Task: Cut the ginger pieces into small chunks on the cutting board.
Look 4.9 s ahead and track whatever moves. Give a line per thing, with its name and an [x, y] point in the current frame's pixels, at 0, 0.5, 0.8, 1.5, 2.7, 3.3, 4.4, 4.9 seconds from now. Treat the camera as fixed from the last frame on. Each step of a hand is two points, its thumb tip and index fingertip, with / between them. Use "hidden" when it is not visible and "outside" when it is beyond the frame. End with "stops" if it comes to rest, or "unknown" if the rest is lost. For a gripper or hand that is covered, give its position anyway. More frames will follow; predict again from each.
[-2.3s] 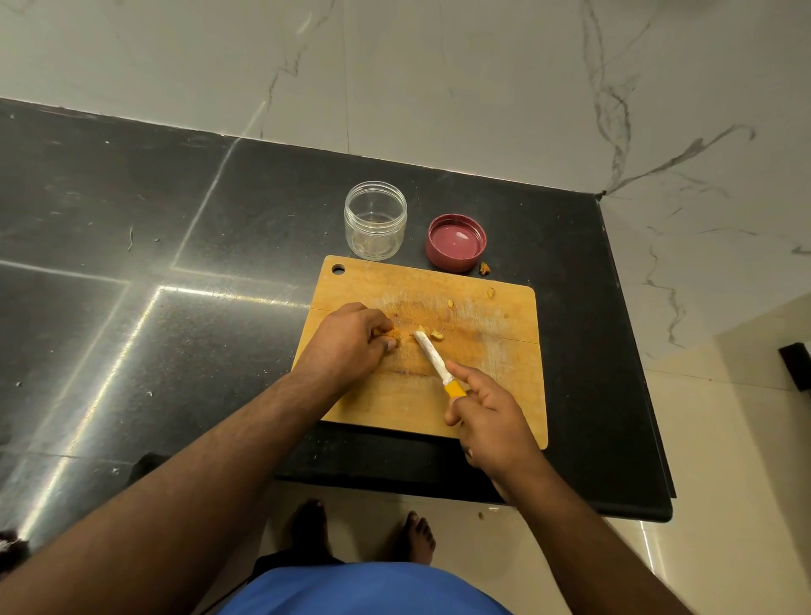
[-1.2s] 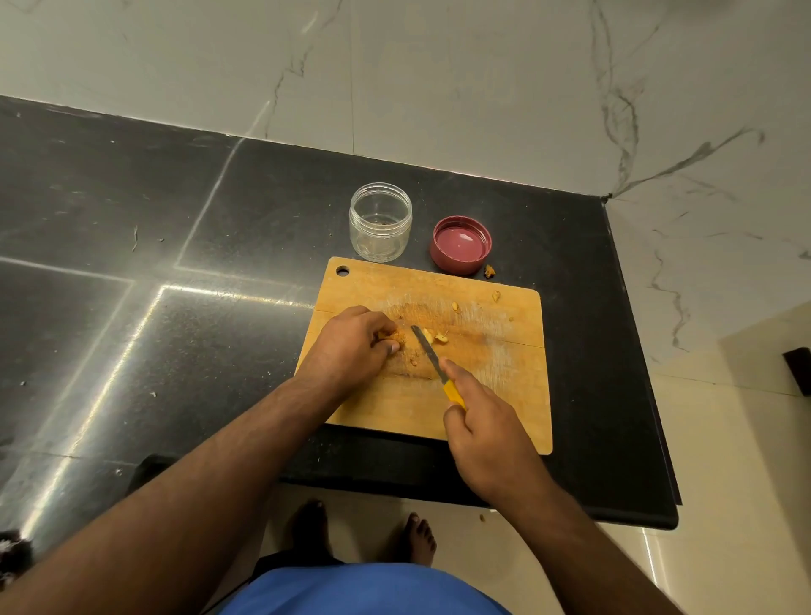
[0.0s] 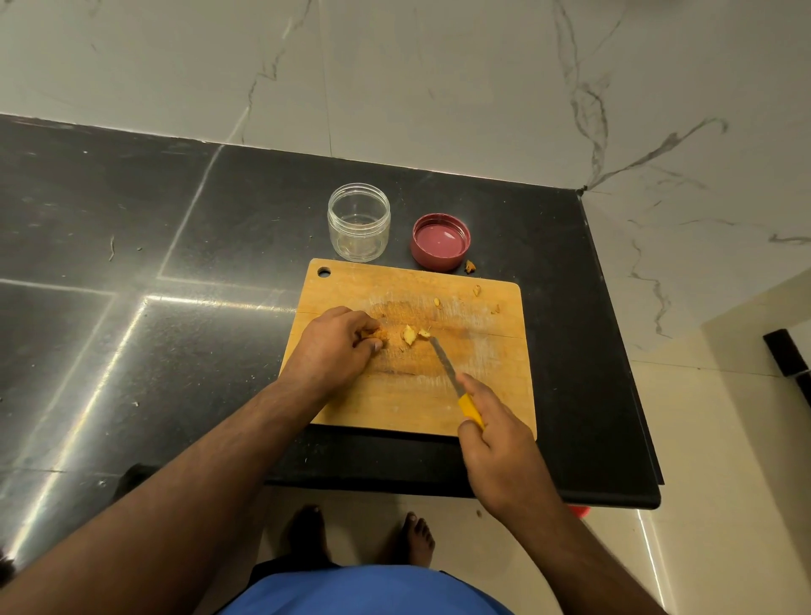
yellow-handled knife: [457, 387] [408, 362] [398, 355] [393, 351] [402, 367] [415, 369] [388, 351] [393, 366]
right hand: [463, 415]/[457, 367] [410, 394]/[407, 343] [399, 394]/[398, 341] [397, 391]/[392, 337] [411, 411]/[405, 354] [417, 388]/[410, 341] [394, 388]/[385, 341] [397, 404]/[393, 353]

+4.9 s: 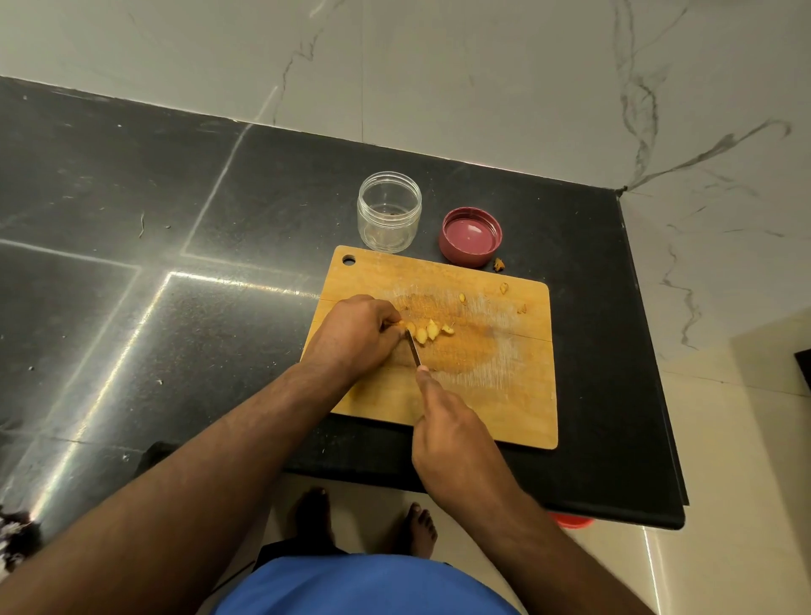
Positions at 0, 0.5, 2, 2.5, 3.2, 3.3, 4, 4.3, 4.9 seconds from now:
yellow-handled knife: [418, 364] [444, 371] [411, 347] [420, 366] [447, 359] [450, 359] [414, 349] [410, 348] [409, 345]
right hand: [421, 403]/[419, 350] [447, 399]/[441, 350] [414, 385]/[410, 336] [422, 408]/[423, 353] [449, 387]/[446, 340] [454, 386]/[449, 340] [420, 389]/[416, 339] [415, 388]/[411, 336] [413, 381]/[407, 332]

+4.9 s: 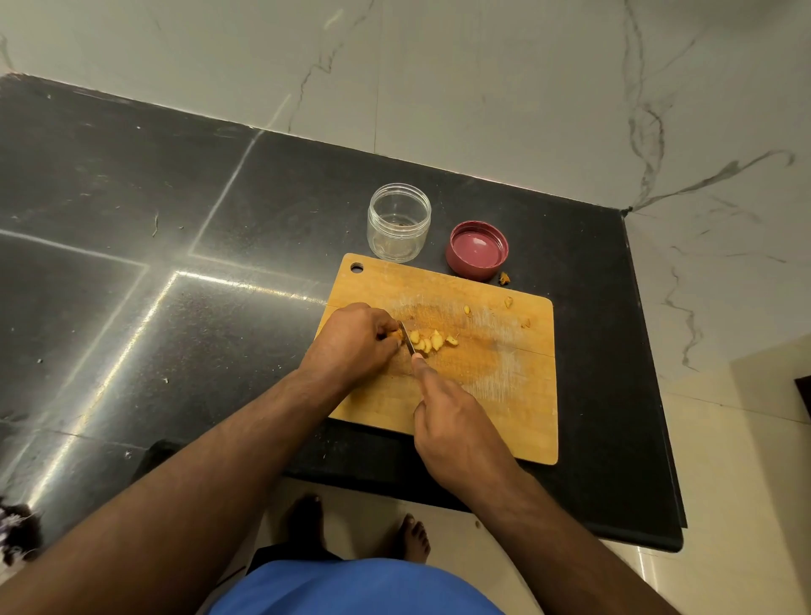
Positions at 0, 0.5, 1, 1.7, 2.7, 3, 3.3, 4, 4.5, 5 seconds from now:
yellow-handled knife: [413, 354] [410, 350] [411, 356] [436, 387] [469, 359] [427, 366] [415, 358] [412, 353] stops
right hand: [416, 390]/[412, 341] [412, 388]/[408, 339] [411, 398]/[410, 344] [440, 411]/[435, 363] [470, 386]/[463, 341] [431, 394]/[425, 345] [420, 395]/[417, 347] [419, 391]/[413, 344] stops

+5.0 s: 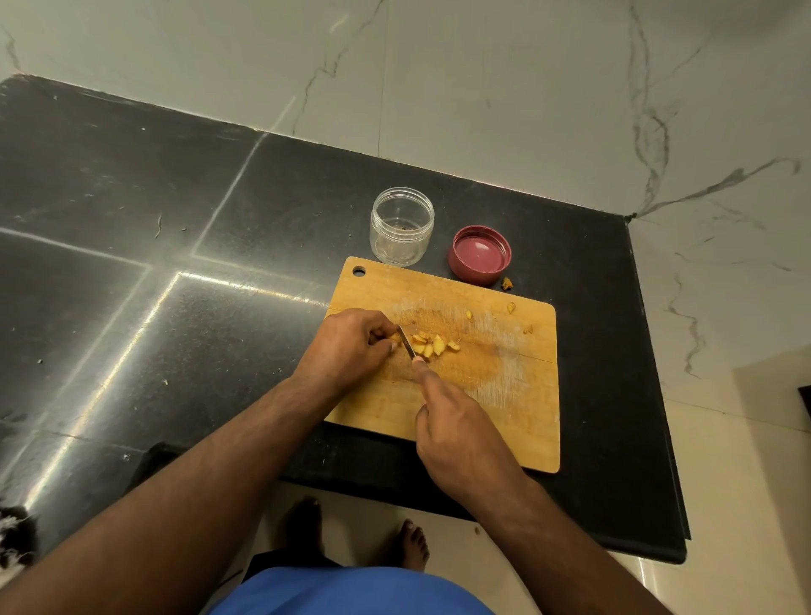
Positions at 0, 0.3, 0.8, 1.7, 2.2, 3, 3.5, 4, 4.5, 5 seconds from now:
yellow-handled knife: [413, 356] [409, 353] [409, 350] [406, 351] [444, 387] [411, 356] [409, 349] [406, 351] [400, 340] [398, 337]
right hand: [420, 393]/[412, 345] [414, 389]/[407, 341] [418, 384]/[409, 338] [414, 393]/[410, 343] [446, 413]/[439, 361] [414, 389]/[413, 339] [415, 384]/[414, 335] [411, 385]/[408, 336] [407, 373]/[402, 327] [403, 371]/[399, 325]

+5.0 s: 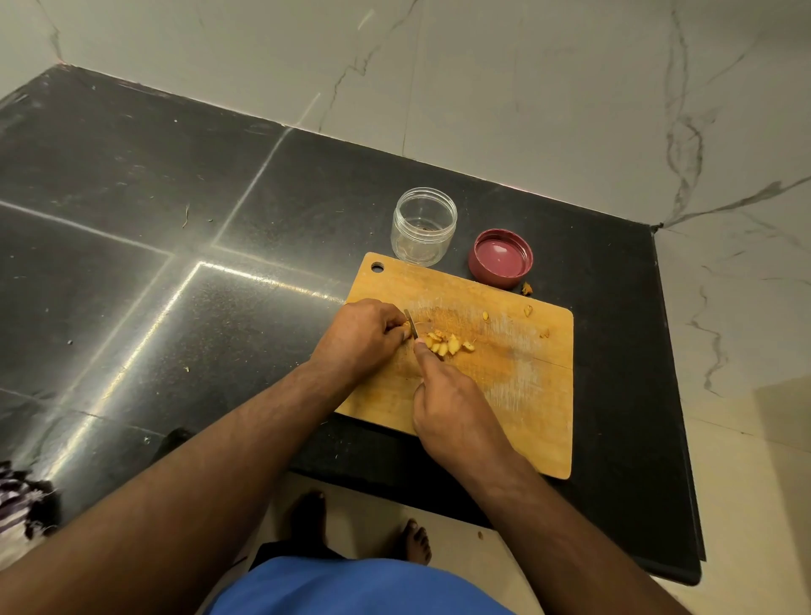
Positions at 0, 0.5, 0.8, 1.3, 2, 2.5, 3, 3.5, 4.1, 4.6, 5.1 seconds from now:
yellow-handled knife: [416, 337] [416, 337] [414, 338] [428, 370] [461, 363] [466, 351] [423, 350] [419, 345] [416, 340] [414, 343] [421, 360]
right hand: [419, 372]/[418, 326] [421, 373]/[418, 328] [419, 376]/[417, 330] [433, 411]/[432, 359] [463, 392]/[459, 349] [469, 377]/[460, 334] [424, 382]/[423, 336] [425, 378]/[420, 333] [424, 374]/[416, 331] [421, 379]/[415, 334] [425, 403]/[424, 351]

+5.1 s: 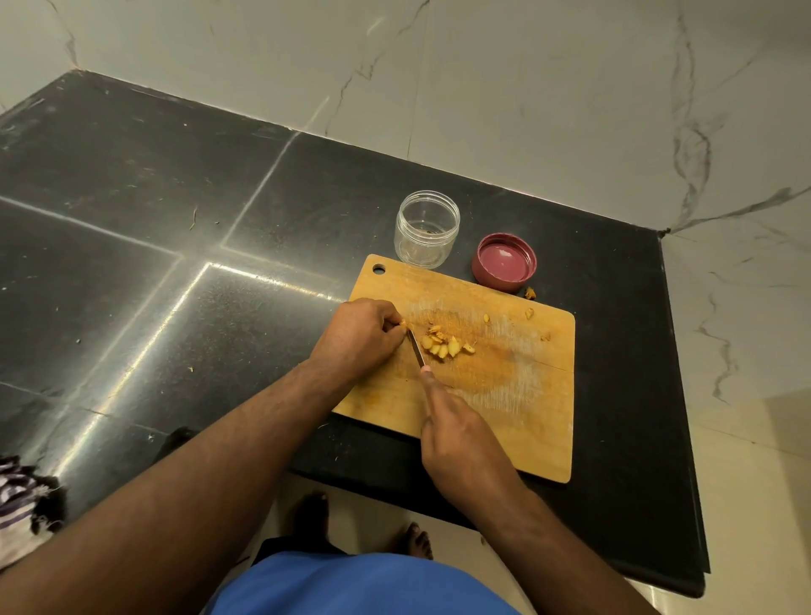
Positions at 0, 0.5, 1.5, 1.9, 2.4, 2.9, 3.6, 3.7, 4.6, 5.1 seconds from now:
yellow-handled knife: [422, 364] [459, 370] [416, 347] [412, 342] [409, 339] [409, 338] [455, 384] [468, 387] [489, 399] [453, 402]
piece of ginger: [403, 323] [403, 325] [402, 329] [401, 328] [399, 326] [400, 325] [399, 331] [400, 333] [424, 349] [411, 344]
pile of ginger slices: [445, 344] [445, 344] [445, 344] [445, 344] [445, 344] [445, 344] [445, 344] [445, 344] [448, 356] [425, 360]
left hand: [401, 322]/[400, 315] [402, 326]/[399, 309] [401, 321]/[400, 318] [399, 321]/[398, 323] [397, 320]/[397, 323] [397, 321]/[396, 323] [399, 329]/[401, 318] [399, 333]/[404, 322] [429, 359]/[433, 332] [407, 341]/[418, 311]
right hand: [425, 407]/[424, 355] [465, 398]/[459, 352] [419, 384]/[416, 336] [420, 377]/[413, 333] [415, 376]/[409, 331] [416, 377]/[410, 332] [460, 416]/[454, 363] [472, 418]/[466, 366] [496, 426]/[490, 377] [458, 428]/[456, 379]

